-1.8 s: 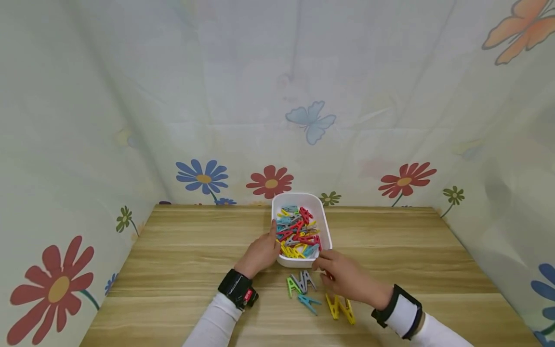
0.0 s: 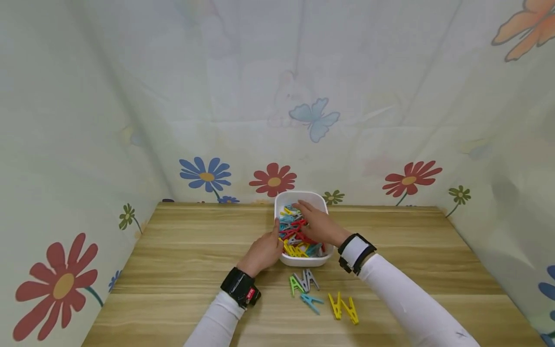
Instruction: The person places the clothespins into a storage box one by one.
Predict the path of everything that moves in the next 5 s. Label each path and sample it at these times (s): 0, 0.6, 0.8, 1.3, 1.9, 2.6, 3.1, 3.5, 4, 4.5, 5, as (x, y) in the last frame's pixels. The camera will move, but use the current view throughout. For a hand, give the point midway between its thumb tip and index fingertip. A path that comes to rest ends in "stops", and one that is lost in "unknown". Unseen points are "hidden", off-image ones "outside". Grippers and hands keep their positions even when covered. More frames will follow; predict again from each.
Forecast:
yellow clothespin: (336, 306) (336, 306) (336, 306) (336, 306) (335, 309) (335, 309) (335, 305) (332, 288) (326, 242) (310, 217) (296, 221)
right hand: (300, 215) (310, 246) (316, 268) (330, 302) (336, 312) (336, 315) (336, 311) (333, 295) (326, 244) (311, 221) (304, 214)

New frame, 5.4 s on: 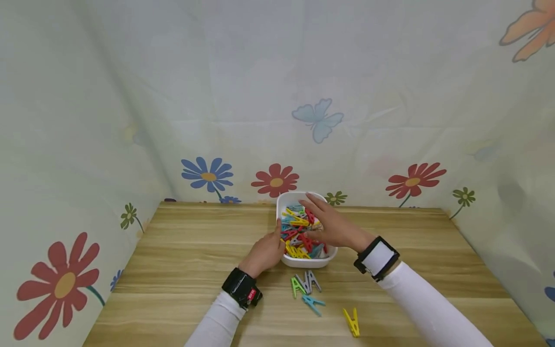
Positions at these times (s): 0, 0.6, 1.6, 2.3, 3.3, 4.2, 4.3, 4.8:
yellow clothespin: (352, 322) (352, 322) (352, 322) (348, 318) (352, 319) (351, 307) (351, 302) (349, 267)
right hand: (306, 217) (320, 255) (332, 301) (333, 307) (342, 316) (344, 300) (344, 295) (341, 261)

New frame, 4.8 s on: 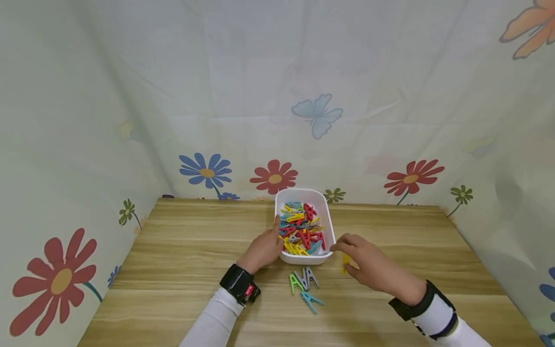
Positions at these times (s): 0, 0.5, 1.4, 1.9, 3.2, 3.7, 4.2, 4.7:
yellow clothespin: (346, 263) (325, 239) (306, 215) (307, 225) stops
gray clothespin: (312, 278) (312, 278) (312, 278) (312, 278) (308, 273) (313, 283) (319, 295) (323, 301)
light blue clothespin: (311, 300) (311, 300) (311, 300) (311, 300) (311, 300) (311, 300) (319, 313) (333, 320)
right hand: (339, 257) (324, 236) (308, 206) (305, 217) (311, 287) (318, 288) (320, 293) (322, 292)

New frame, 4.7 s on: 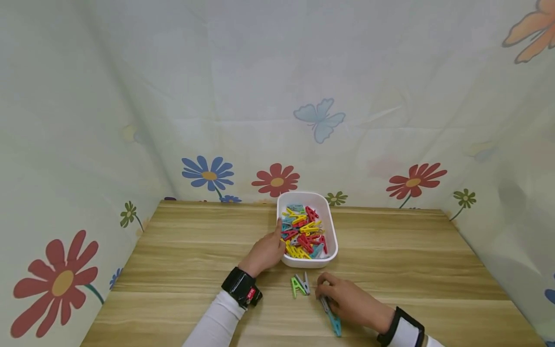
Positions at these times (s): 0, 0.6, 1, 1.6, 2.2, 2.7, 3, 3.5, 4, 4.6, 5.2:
gray clothespin: (325, 305) (330, 289) (330, 271) (322, 243) (310, 210) (303, 213) (293, 232) stops
right hand: (324, 295) (329, 282) (328, 267) (321, 240) (309, 207) (305, 210) (307, 215) (312, 226) (307, 280) (310, 300) (311, 305)

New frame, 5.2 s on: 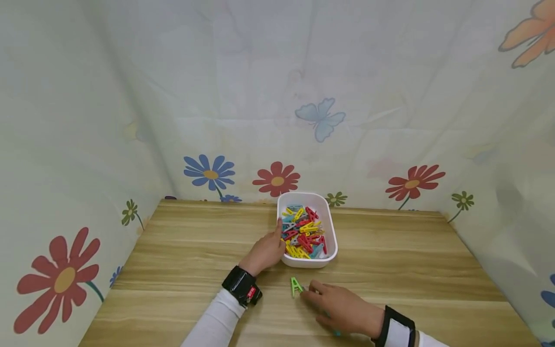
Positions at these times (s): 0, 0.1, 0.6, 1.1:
gray clothespin: (305, 291) (308, 292) (310, 285) (310, 252)
right hand: (311, 304) (313, 306) (318, 297) (319, 266)

